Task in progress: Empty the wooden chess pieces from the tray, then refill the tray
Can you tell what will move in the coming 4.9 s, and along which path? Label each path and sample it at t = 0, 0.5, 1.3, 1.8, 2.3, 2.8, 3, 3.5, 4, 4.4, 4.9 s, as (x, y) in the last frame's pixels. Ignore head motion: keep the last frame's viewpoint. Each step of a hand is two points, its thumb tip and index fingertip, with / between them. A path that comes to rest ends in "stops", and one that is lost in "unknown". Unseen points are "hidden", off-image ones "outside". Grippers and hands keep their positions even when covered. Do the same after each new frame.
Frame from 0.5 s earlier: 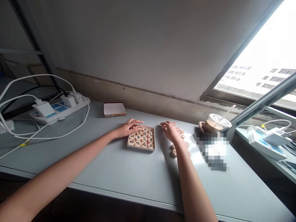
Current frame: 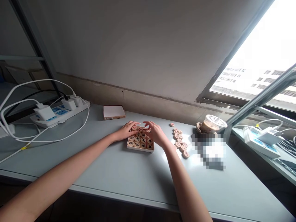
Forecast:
round wooden chess piece with red character: (172, 125) (172, 125) (160, 128) (151, 130) (151, 131) (151, 131) (151, 131) (151, 131) (151, 131) hidden hidden
round wooden chess piece with red character: (176, 131) (176, 131) (176, 131) (176, 131) hidden hidden hidden hidden (164, 125) (146, 129) (141, 131)
left hand: (139, 131)/(141, 124) (138, 130)/(139, 122) (138, 131)/(138, 122) (139, 131)/(139, 123) (138, 131)/(139, 122) (133, 125)/(127, 129) (134, 133)/(125, 140) (136, 134)/(127, 138) (135, 131)/(127, 135) (136, 128)/(127, 134) (137, 129)/(128, 135)
right hand: (146, 131)/(144, 123) (152, 129)/(151, 124) (158, 128)/(156, 126) (150, 132)/(149, 130) (156, 128)/(156, 124) (170, 131)/(168, 129) (165, 132)/(163, 127) (163, 135)/(161, 129) (162, 127)/(160, 125) (142, 128)/(142, 128) (138, 131)/(139, 131)

